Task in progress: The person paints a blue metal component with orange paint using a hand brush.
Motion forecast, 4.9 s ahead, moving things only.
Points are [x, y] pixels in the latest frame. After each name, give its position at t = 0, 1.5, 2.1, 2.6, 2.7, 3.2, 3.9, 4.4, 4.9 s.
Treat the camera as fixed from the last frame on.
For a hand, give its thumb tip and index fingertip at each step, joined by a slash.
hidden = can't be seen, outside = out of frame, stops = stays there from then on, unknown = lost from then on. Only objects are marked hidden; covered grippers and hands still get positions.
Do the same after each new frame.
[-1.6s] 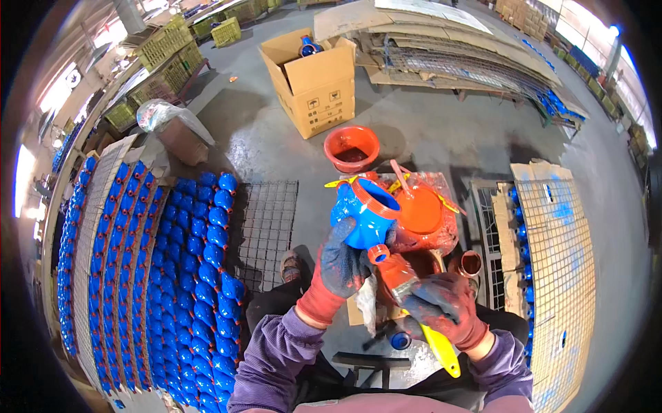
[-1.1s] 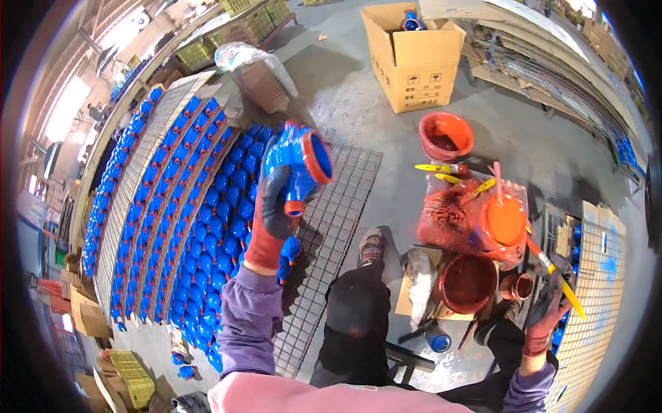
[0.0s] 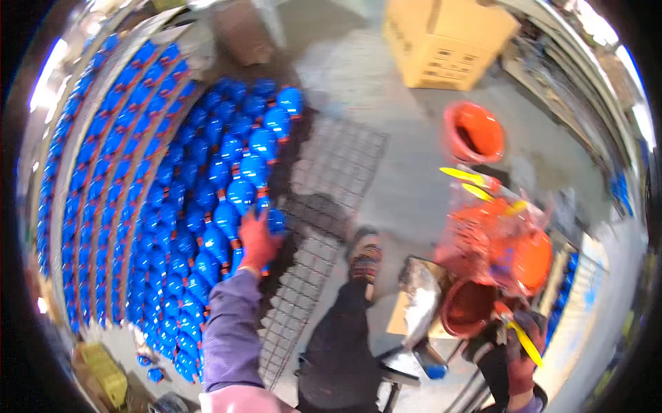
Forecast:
yellow-handled paint brush: [519, 333] outside hidden outside [547, 410] [551, 350] [537, 288] [556, 299] [588, 333]
blue metal valve housing: hidden outside [522, 349] [522, 298] [525, 284] [481, 234] [451, 234] [454, 261] [419, 346]
left hand: [277, 237]/[265, 206] [476, 381]/[480, 361] outside/[548, 405] unknown
right hand: [508, 334]/[517, 318] outside unknown

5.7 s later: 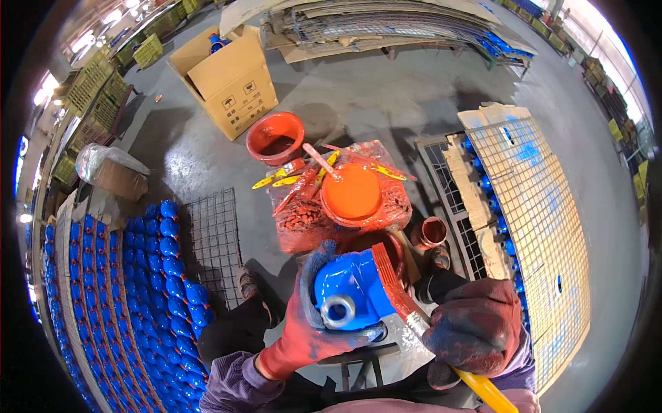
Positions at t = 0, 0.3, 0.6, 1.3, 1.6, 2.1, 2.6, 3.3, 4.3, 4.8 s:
yellow-handled paint brush: [445, 349] [425, 353] [435, 325] [453, 226] [407, 229] [421, 325] [432, 263] [451, 214] [405, 292] [433, 258]
blue metal valve housing: [354, 289] [339, 270] [333, 282] [340, 287] [361, 312] [357, 300] [347, 320] [297, 280] [358, 307] [356, 304]
left hand: [379, 340]/[332, 250] [322, 310]/[342, 270] [275, 284]/[340, 261] [343, 324]/[323, 255] [363, 341]/[353, 282] [366, 333]/[342, 266] [299, 298]/[357, 288] [282, 278]/[315, 236] [364, 328]/[356, 277] [346, 308]/[352, 276]
right hand: [419, 379]/[431, 341] [403, 374]/[408, 349] [414, 350]/[415, 318] [443, 223]/[433, 219] [396, 246]/[403, 244] [390, 312]/[401, 293] [433, 265]/[427, 240] [459, 213]/[434, 201] [385, 302]/[393, 279] [432, 255]/[422, 231]

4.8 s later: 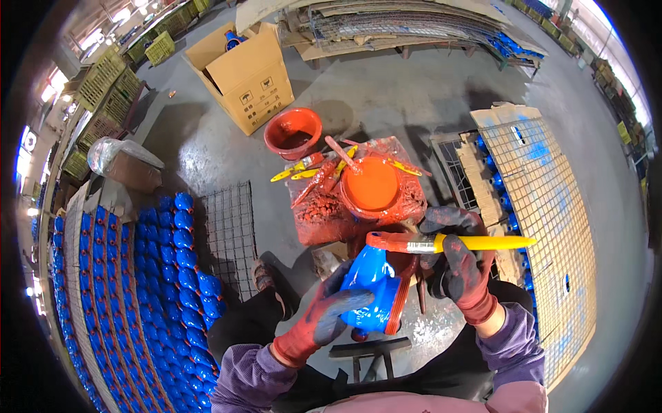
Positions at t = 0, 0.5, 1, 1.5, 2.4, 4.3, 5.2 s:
yellow-handled paint brush: [450, 243] [434, 240] [472, 257] [469, 226] [372, 328] [531, 255] [498, 381]
blue metal valve housing: [374, 291] [371, 336] [370, 311] [329, 266] [290, 222] [206, 260] [206, 260]
left hand: [367, 293]/[370, 265] [335, 337]/[390, 306] [348, 318]/[376, 271] [274, 265]/[324, 229] [261, 223]/[297, 192] [193, 269]/[193, 258] [222, 292]/[230, 266]
right hand: [449, 239]/[439, 217] [450, 237]/[422, 218] [476, 258]/[468, 227] [474, 221]/[457, 204] [376, 328]/[375, 298] [519, 262]/[521, 234] [488, 393]/[488, 388]

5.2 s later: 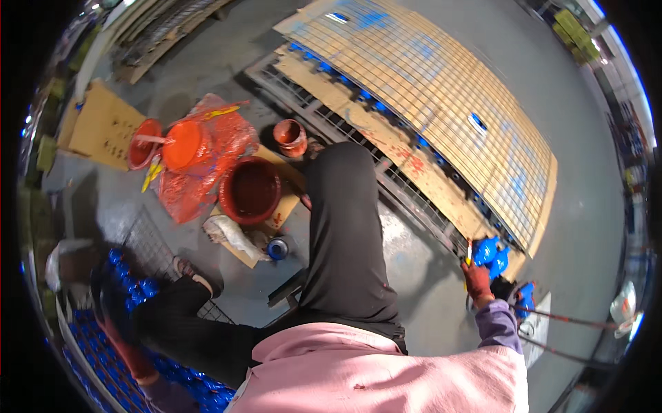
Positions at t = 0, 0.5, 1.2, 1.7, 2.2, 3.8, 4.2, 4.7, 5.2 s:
yellow-handled paint brush: [469, 254] [472, 239] [282, 205] [212, 167] [202, 125] [219, 97] [203, 103] [187, 125] [168, 163]
blue metal valve housing: [484, 251] [484, 245] [145, 185] [103, 219] [101, 228] [150, 214] [176, 226] [191, 237] [192, 226]
left hand: [117, 288]/[111, 267] [119, 293]/[115, 270] [121, 211]/[163, 168] [87, 248]/[109, 203] [94, 249]/[108, 211] [157, 243]/[149, 208] [205, 262]/[153, 208] [218, 275]/[164, 215] [218, 263]/[163, 207]
right hand: [466, 271]/[463, 265] [467, 250]/[468, 242] [261, 259]/[266, 201] [220, 197]/[198, 176] [195, 141]/[192, 133] [206, 98]/[212, 98] [189, 106]/[196, 109] [174, 142]/[184, 141] [158, 184]/[164, 156]

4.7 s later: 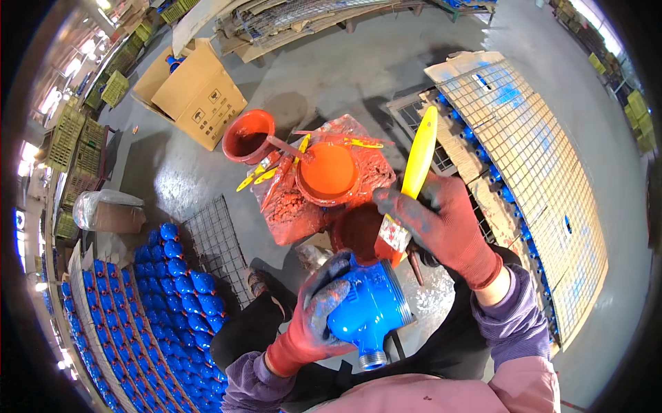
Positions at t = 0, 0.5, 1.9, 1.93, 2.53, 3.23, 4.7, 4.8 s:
yellow-handled paint brush: [408, 186] [460, 272] [409, 269] [408, 263] [417, 188] [402, 264] [421, 180] [415, 182]
blue metal valve housing: [367, 308] [362, 292] [304, 276] [304, 277] [330, 280] [346, 284] [246, 278] [264, 284]
left hand: [373, 344]/[351, 284] [370, 329]/[337, 265] [248, 270]/[322, 251] [248, 269]/[324, 250] [345, 313]/[305, 249] [356, 314]/[327, 253] [261, 289]/[243, 236] [238, 280]/[258, 240]
right hand: [391, 201]/[389, 197] [417, 280]/[429, 245] [404, 322]/[401, 252] [405, 304]/[400, 246] [405, 189]/[396, 185] [369, 275]/[366, 250] [444, 175]/[407, 162] [433, 186]/[402, 164]

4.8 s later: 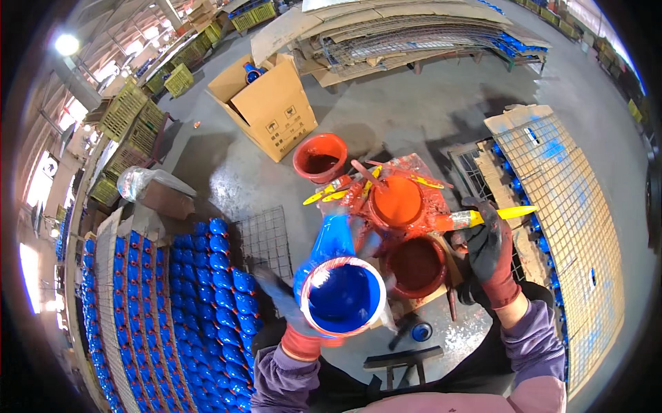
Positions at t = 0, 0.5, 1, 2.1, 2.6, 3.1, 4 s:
yellow-handled paint brush: [478, 218] [448, 229] [454, 258] [459, 249] [485, 247] [451, 265] [401, 325]
blue metal valve housing: [339, 284] [406, 305] [407, 302] [401, 335] [393, 303] [375, 282] [335, 235]
left hand: [322, 275]/[339, 246] [408, 324]/[400, 282] [409, 322]/[399, 275] [378, 338]/[415, 301] [368, 298]/[404, 272] [339, 266]/[371, 254] [311, 240]/[333, 214]
right hand: [494, 220]/[468, 203] [434, 238]/[442, 241] [438, 273]/[433, 266] [477, 246]/[451, 232] [487, 245]/[481, 233] [447, 268]/[453, 239] [388, 334]/[391, 318]

